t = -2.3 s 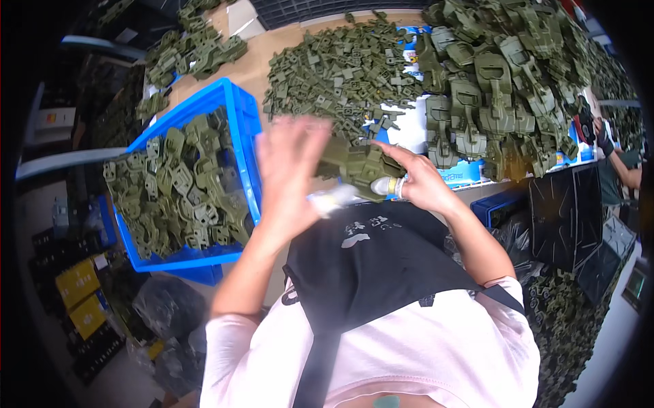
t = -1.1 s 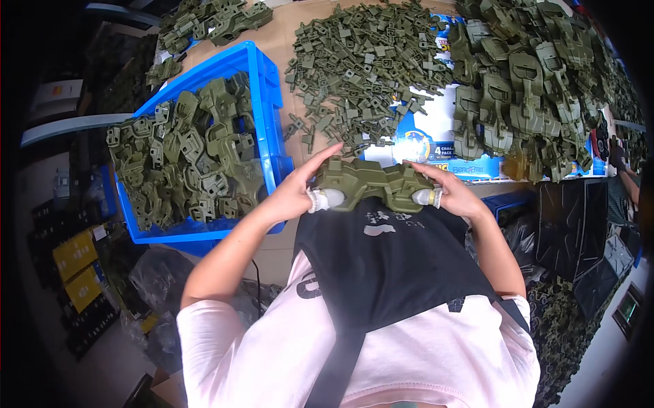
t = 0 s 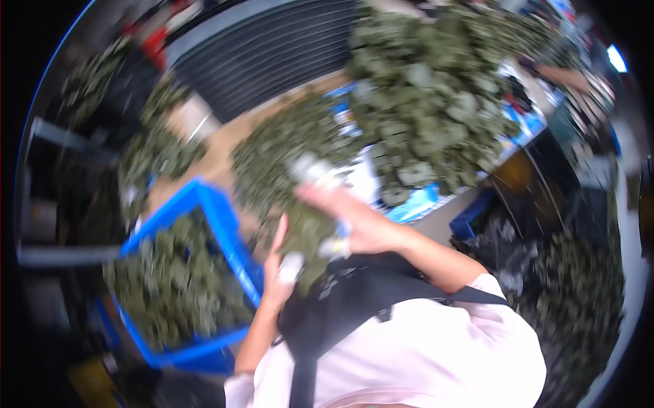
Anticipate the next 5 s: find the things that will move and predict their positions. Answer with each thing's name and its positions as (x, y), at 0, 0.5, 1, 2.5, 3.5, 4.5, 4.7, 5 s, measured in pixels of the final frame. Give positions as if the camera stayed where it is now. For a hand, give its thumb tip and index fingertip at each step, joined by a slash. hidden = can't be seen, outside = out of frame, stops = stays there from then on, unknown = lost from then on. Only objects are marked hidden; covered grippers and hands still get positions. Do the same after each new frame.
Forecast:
olive green plastic toy body assembly: (307, 240) (366, 223) (538, 123) hidden hidden hidden hidden hidden
olive green plastic half shell: hidden hidden hidden hidden (242, 251) (301, 249) (304, 253) (305, 257)
left hand: (301, 251)/(288, 218) (332, 252)/(305, 196) (400, 163)/(364, 120) (134, 285)/(129, 293) (246, 267)/(245, 244) (303, 243)/(305, 225) (314, 251)/(311, 221) (318, 257)/(311, 228)
right hand: (323, 240)/(301, 192) (404, 250)/(404, 202) (542, 152)/(543, 147) (397, 173)/(383, 154) (324, 236)/(304, 198) (346, 229)/(333, 217) (357, 230)/(331, 220) (349, 227)/(326, 223)

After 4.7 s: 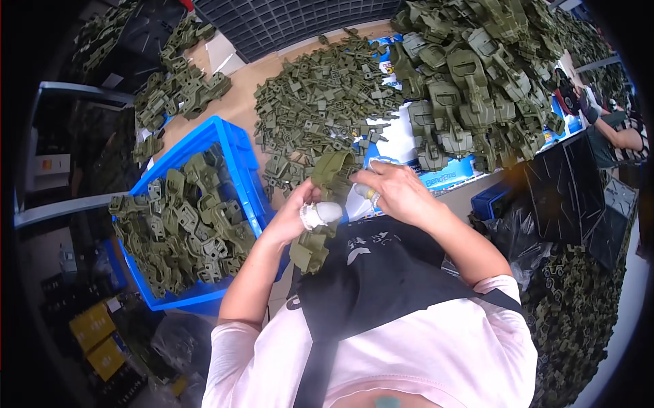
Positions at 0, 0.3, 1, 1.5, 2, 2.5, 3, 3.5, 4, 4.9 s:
olive green plastic half shell: (322, 209) (322, 213) (317, 207) (295, 186) (318, 195) (333, 208) (293, 197) (278, 184) (289, 185) (354, 222)
olive green plastic cover shell: hidden hidden hidden hidden hidden hidden hidden (310, 138) (294, 177) (352, 215)
small olive green plastic clip: (353, 175) (348, 174) (338, 170) hidden hidden hidden hidden hidden hidden hidden
small olive green plastic clip: hidden hidden hidden (355, 124) (346, 193) (347, 221) hidden hidden hidden hidden
left hand: (333, 208)/(333, 174) (336, 215)/(332, 181) (332, 208)/(327, 172) (295, 173)/(298, 156) (301, 165)/(322, 165) (330, 179)/(346, 179) (277, 183)/(284, 172) (280, 180)/(265, 163) (293, 179)/(277, 158) (347, 228)/(358, 187)
right hand: (384, 191)/(356, 176) (375, 186)/(349, 178) (362, 178)/(339, 171) (370, 132)/(355, 111) (373, 199)/(354, 187) (369, 225)/(357, 225) (334, 208)/(321, 198) (329, 173)/(327, 132) (336, 195)/(327, 168) (369, 224)/(361, 196)

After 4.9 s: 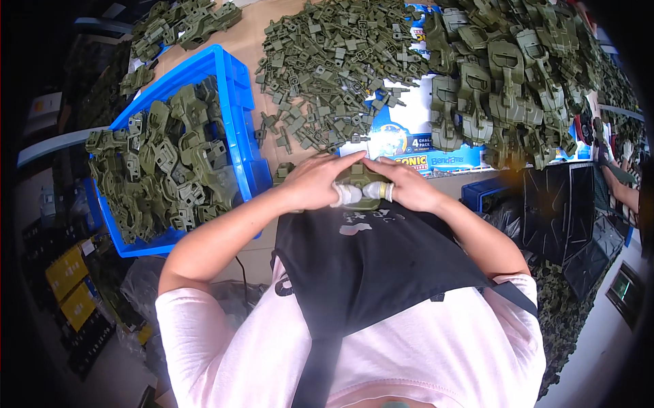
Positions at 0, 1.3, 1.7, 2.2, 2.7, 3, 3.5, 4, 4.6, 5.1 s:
olive green plastic half shell: (353, 186) (336, 176) (345, 178) (428, 184) (611, 81) hidden hidden hidden hidden hidden
olive green plastic cover shell: (353, 178) (335, 171) (347, 174) (432, 179) (612, 79) hidden hidden hidden hidden hidden
olive green plastic half shell: hidden hidden hidden hidden hidden hidden hidden (99, 160) (312, 128) (260, 153)
olive green plastic cover shell: hidden hidden hidden hidden hidden hidden hidden hidden (330, 108) (354, 110)
left hand: (344, 191)/(365, 148) (331, 198)/(331, 145) (340, 181)/(337, 128) (365, 223)/(374, 118) (414, 74)/(375, 2) (149, 170)/(123, 171) (126, 194)/(111, 191) (113, 201)/(91, 180) (319, 204)/(292, 154) (262, 176)/(253, 137)
right hand: (370, 191)/(365, 159) (357, 175)/(329, 134) (371, 181)/(346, 123) (452, 213)/(472, 158) (613, 114)/(622, 117) (585, 68)/(590, 64) (576, 59)/(574, 36) (413, 143)/(405, 111) (327, 151)/(312, 137) (363, 146)/(367, 94)

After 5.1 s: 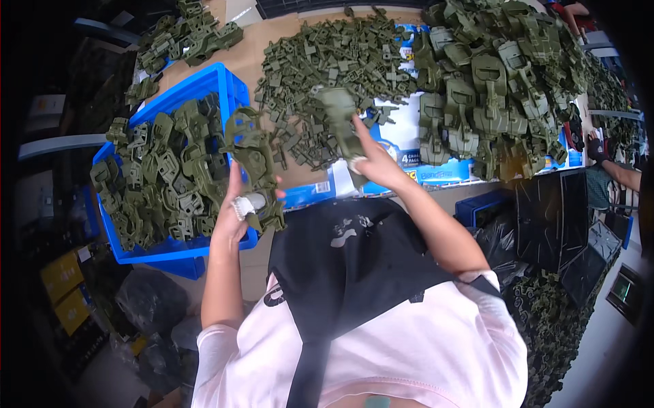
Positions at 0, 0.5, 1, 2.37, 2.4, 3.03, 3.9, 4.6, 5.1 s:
olive green plastic half shell: (255, 168) (276, 175) (302, 189) (292, 180) (292, 180) (308, 195) (267, 155) (308, 158) (332, 205)
olive green plastic cover shell: (342, 128) (313, 145) hidden hidden hidden hidden (310, 123) (310, 151) (332, 199)
small olive green plastic clip: hidden (370, 128) (336, 156) hidden hidden hidden hidden hidden hidden
small olive green plastic clip: hidden hidden hidden (372, 116) (371, 121) (322, 206) hidden hidden hidden
left hand: (257, 189)/(249, 154) (266, 161)/(273, 144) (313, 181)/(316, 154) (286, 151)/(298, 144) (284, 151)/(299, 148) (308, 162)/(321, 161) (273, 152)/(254, 131) (273, 156)/(234, 121) (332, 216)/(349, 179)
right hand: (352, 161)/(355, 112) (378, 132)/(382, 122) (354, 173)/(342, 157) (378, 133)/(375, 122) (375, 135)/(375, 124) (341, 216)/(333, 213) (329, 165)/(334, 121) (347, 183)/(347, 139) (370, 211)/(353, 182)

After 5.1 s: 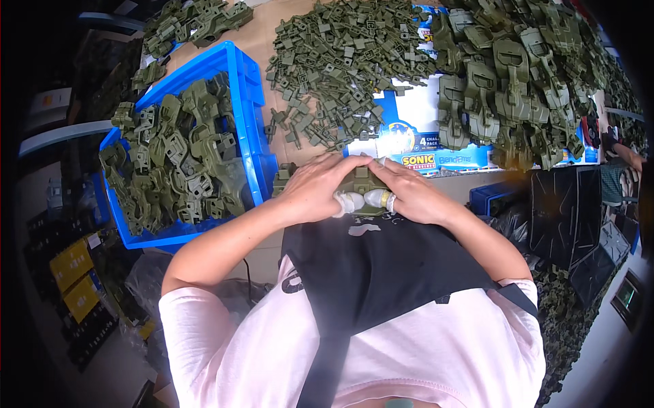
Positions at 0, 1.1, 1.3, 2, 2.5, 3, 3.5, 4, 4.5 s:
olive green plastic half shell: (347, 187) (344, 190) (357, 178) (439, 148) (515, 170) hidden hidden hidden hidden
olive green plastic cover shell: (347, 181) (344, 183) (357, 171) (443, 145) (518, 166) hidden hidden hidden hidden
olive green plastic half shell: hidden hidden hidden hidden hidden hidden (129, 144) (112, 119) (298, 123)
olive green plastic cover shell: hidden hidden hidden hidden hidden hidden hidden (107, 105) (309, 106)
left hand: (347, 199)/(367, 160) (336, 209)/(335, 161) (338, 202)/(340, 146) (354, 180)/(339, 65) (451, 179)/(465, 102) (418, 56)/(376, 11) (142, 152)/(109, 154) (88, 158)/(96, 137) (321, 176)/(253, 115)
right hand: (387, 195)/(370, 163) (357, 190)/(324, 140) (358, 186)/(334, 134) (453, 182)/(486, 106) (542, 208)/(567, 174) unknown

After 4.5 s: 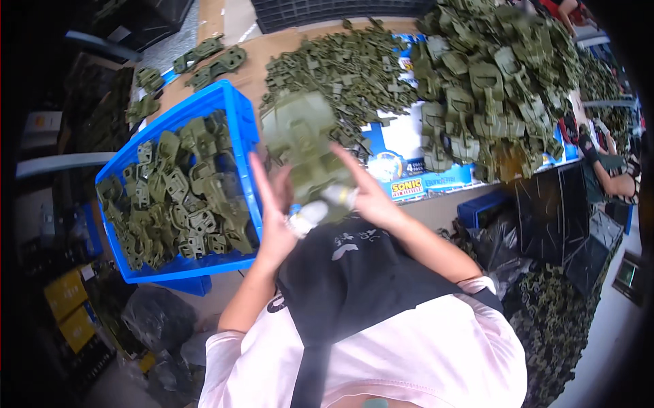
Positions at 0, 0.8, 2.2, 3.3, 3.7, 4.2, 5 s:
olive green plastic half shell: (298, 163) (216, 229) (339, 214) (309, 190) (334, 206) (335, 206) (281, 161)
olive green plastic cover shell: (309, 148) (381, 87) stops
small olive green plastic clip: hidden hidden hidden (397, 136) (353, 221) (351, 228) hidden
left hand: (322, 210)/(257, 157) (184, 242)/(222, 210) (357, 207)/(357, 180) (297, 169)/(316, 169) (335, 174)/(342, 172) (340, 182)/(341, 178) (285, 156)/(268, 136)
right hand: (332, 199)/(331, 142) (280, 176)/(266, 167) (395, 194)/(378, 181) (404, 148)/(401, 137) (383, 230)/(354, 225) (372, 235)/(357, 233) (394, 124)/(389, 110)

